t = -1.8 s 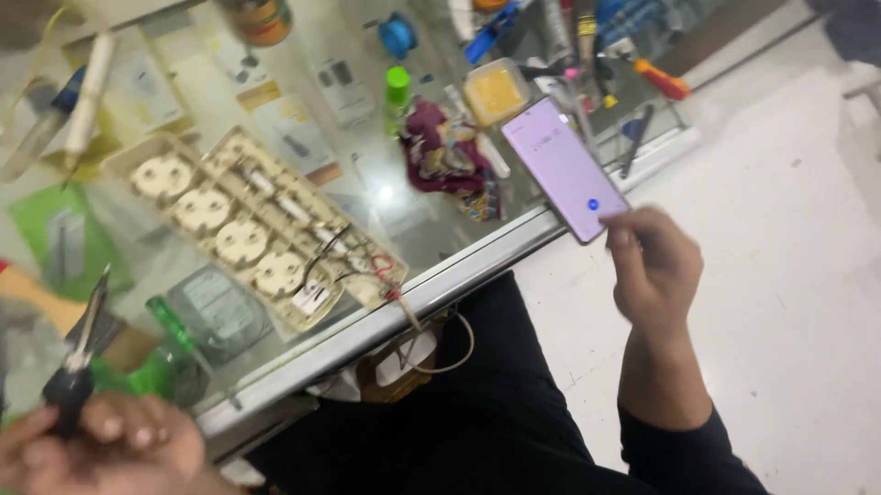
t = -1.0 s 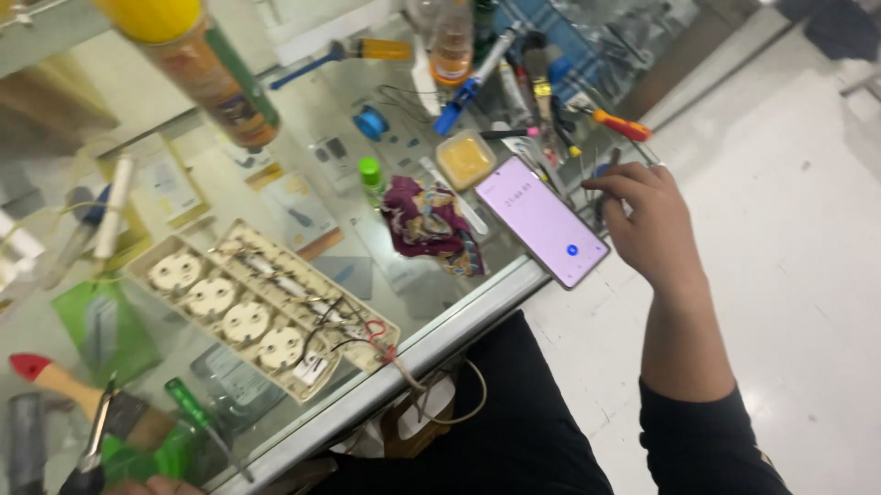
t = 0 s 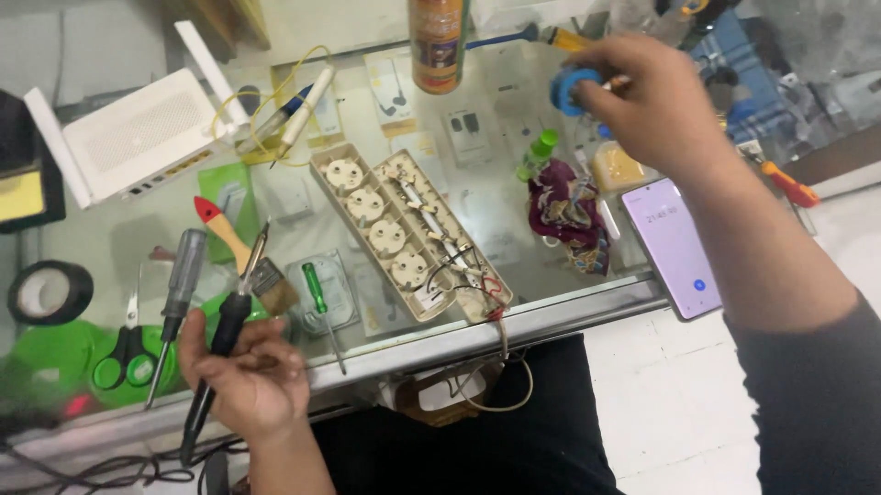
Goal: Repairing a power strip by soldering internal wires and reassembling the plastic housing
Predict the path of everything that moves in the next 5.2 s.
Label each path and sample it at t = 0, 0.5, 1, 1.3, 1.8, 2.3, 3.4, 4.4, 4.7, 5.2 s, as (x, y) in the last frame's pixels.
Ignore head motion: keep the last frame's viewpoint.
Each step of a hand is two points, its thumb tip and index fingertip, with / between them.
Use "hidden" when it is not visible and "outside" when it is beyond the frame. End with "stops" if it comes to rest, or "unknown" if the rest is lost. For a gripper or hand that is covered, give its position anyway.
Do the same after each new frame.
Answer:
black-handled soldering iron: (234, 311) (329, 258) (326, 256) (317, 263) (337, 247) (356, 245) (297, 283) (237, 330) (279, 337) (303, 357)
blue solder wire spool: (574, 91) (416, 285) (412, 291) (416, 292) (455, 282) (491, 263) (506, 247) (547, 260) stops
left hand: (206, 364)/(198, 320) (398, 294)/(377, 283) (380, 288)/(369, 284) (373, 292)/(366, 295) (401, 279)/(390, 280) (410, 286)/(385, 266) (274, 284)/(279, 285) (209, 343)/(214, 327) (252, 345)/(254, 338) (283, 380)/(268, 360)
right hand: (573, 89)/(567, 75) (423, 270)/(394, 252) (430, 275)/(399, 257) (433, 275)/(410, 268) (471, 279)/(426, 269) (454, 277)/(454, 269) (474, 256)/(476, 255) (556, 276)/(550, 259) (633, 269)/(636, 261) (640, 191)/(636, 119)

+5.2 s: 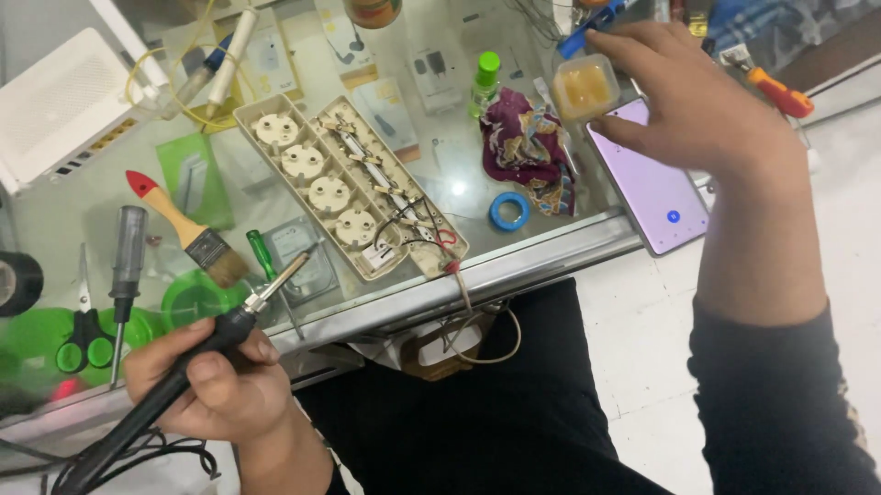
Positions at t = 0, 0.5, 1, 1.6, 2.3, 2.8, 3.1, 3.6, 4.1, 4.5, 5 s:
black-handled soldering iron: (231, 330) (191, 322) (201, 327) (203, 330) (204, 333) (203, 331) (205, 331) stops
small tub of yellow flux: (585, 88) (585, 88) (585, 88) (585, 88) (585, 88) (585, 88) (585, 88) (585, 88) (582, 84) (567, 79) (555, 97)
silver metal tweezers: hidden hidden hidden hidden hidden (654, 89) (615, 61) (619, 52) (631, 49) (608, 53) (618, 64)
left hand: (200, 356)/(198, 336) (175, 349)/(172, 338) (189, 354)/(188, 341) (190, 358)/(190, 344) (198, 365)/(190, 351) (194, 360)/(186, 343) (196, 361)/(190, 344) (200, 359)/(195, 340) stops
right hand: (600, 123)/(591, 39) (565, 158)/(587, 156) (563, 184)/(580, 149) (575, 169)/(584, 161) (575, 169)/(580, 160) (736, 26)/(747, 31) (655, 4)/(651, 22) (622, 32)/(622, 55) (648, 20)/(641, 35) (622, 30)/(612, 47) (631, 44)/(626, 58)

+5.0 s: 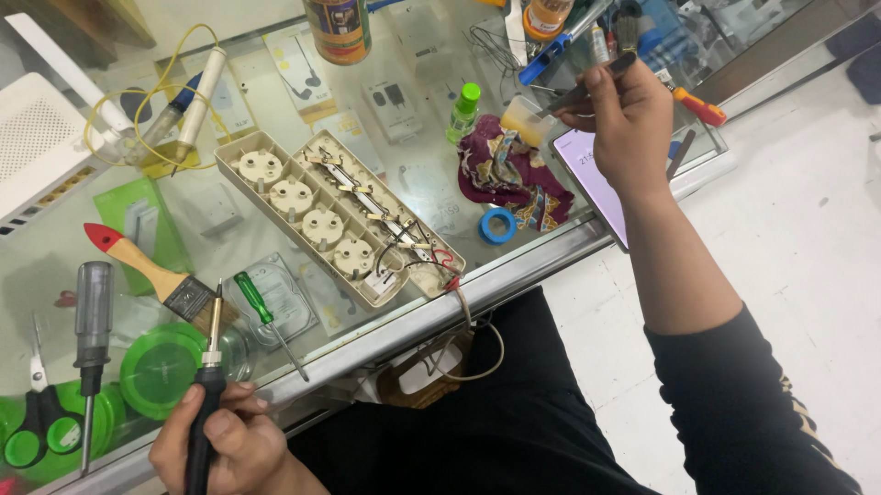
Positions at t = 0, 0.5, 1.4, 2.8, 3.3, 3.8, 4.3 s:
black-handled soldering iron: (209, 382) (193, 337) (183, 350) (139, 367) stops
small tub of yellow flux: (526, 120) (494, 149) (295, 302) (260, 327) stops
silver metal tweezers: (584, 88) (582, 118) (346, 242) (411, 297) (412, 298) (431, 294) (451, 264)
left hand: (207, 417)/(192, 397) (306, 350)/(264, 339) (322, 333)/(232, 345) (285, 346)/(186, 366) (280, 347)/(179, 368) (280, 348)/(180, 369) (286, 352)/(189, 371)
right hand: (593, 71)/(588, 82) (605, 89)/(588, 109) (350, 217)/(350, 221) (425, 327)/(423, 320) (441, 328)/(430, 326) (467, 322)/(464, 319) (473, 259)/(472, 254)

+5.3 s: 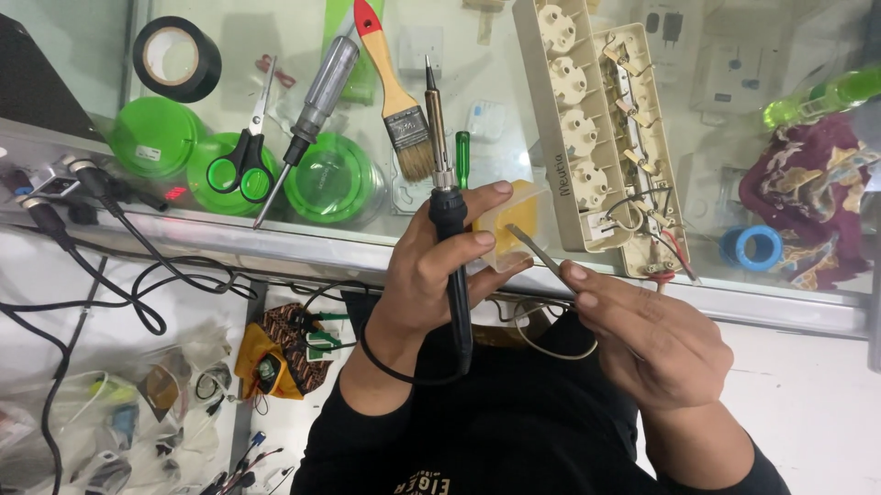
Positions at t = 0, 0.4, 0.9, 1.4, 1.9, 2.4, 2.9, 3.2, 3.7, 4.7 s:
black-handled soldering iron: (447, 212) (447, 210) (430, 207) (426, 203) (425, 201) (424, 199) (433, 198) (452, 192) (452, 195) (485, 256)
small tub of yellow flux: (509, 227) (512, 226) (511, 223) (509, 221) (509, 220) (510, 219) (517, 223) (527, 240) (527, 241) (573, 316)
silver metal tweezers: (553, 268) (576, 283) (755, 280) (679, 276) (645, 269) (625, 277) (618, 283) (612, 291) (669, 306) outside
beige power strip socket cover: (574, 117) (574, 117) (574, 117) (574, 117) (574, 117) (554, 123) (524, 145) stops
beige power strip base with wiring: (641, 148) (641, 148) (641, 148) (641, 148) (641, 148) (637, 145) (596, 161) (590, 168) stops
left hand: (526, 265)/(485, 242) (529, 265)/(486, 238) (521, 268)/(479, 232) (517, 263)/(472, 228) (516, 263)/(470, 228) (517, 264)/(467, 226) (521, 270)/(473, 226) (525, 288)/(492, 224) (527, 290)/(495, 222) (570, 370)/(520, 302)
right hand: (584, 309)/(584, 300) (619, 314)/(606, 301) (794, 304)/(780, 292) (693, 297)/(686, 290) (653, 307)/(656, 298) (631, 316)/(638, 305) (634, 332)/(635, 324) (630, 338)/(632, 329) (687, 328)/(681, 319) (847, 409)/(810, 377)

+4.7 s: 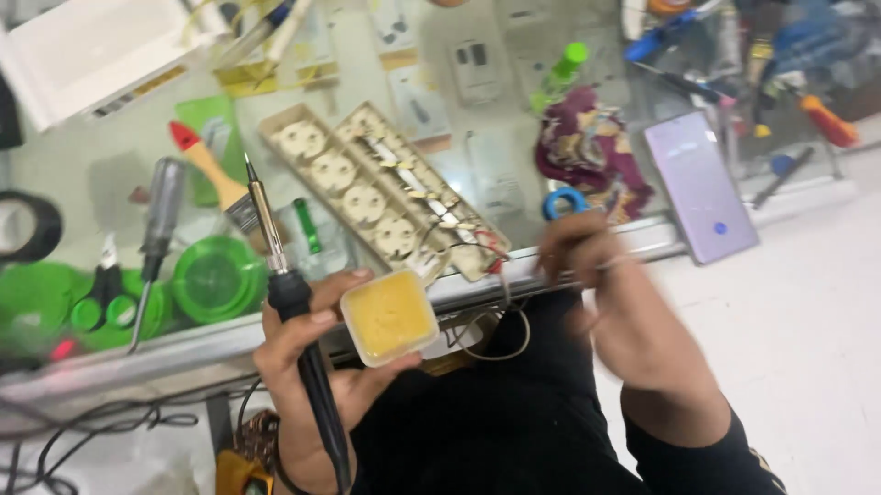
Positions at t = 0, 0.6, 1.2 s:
black-handled soldering iron: (289, 296) (409, 312) (300, 296)
small tub of yellow flux: (390, 316) (527, 312) (630, 75)
silver metal tweezers: (606, 264) (589, 284) (708, 17)
left hand: (411, 362)/(330, 321) (480, 404)/(440, 338) (287, 377)/(306, 301)
right hand: (579, 306)/(580, 292) (548, 335)/(590, 309) (638, 113)/(681, 90)

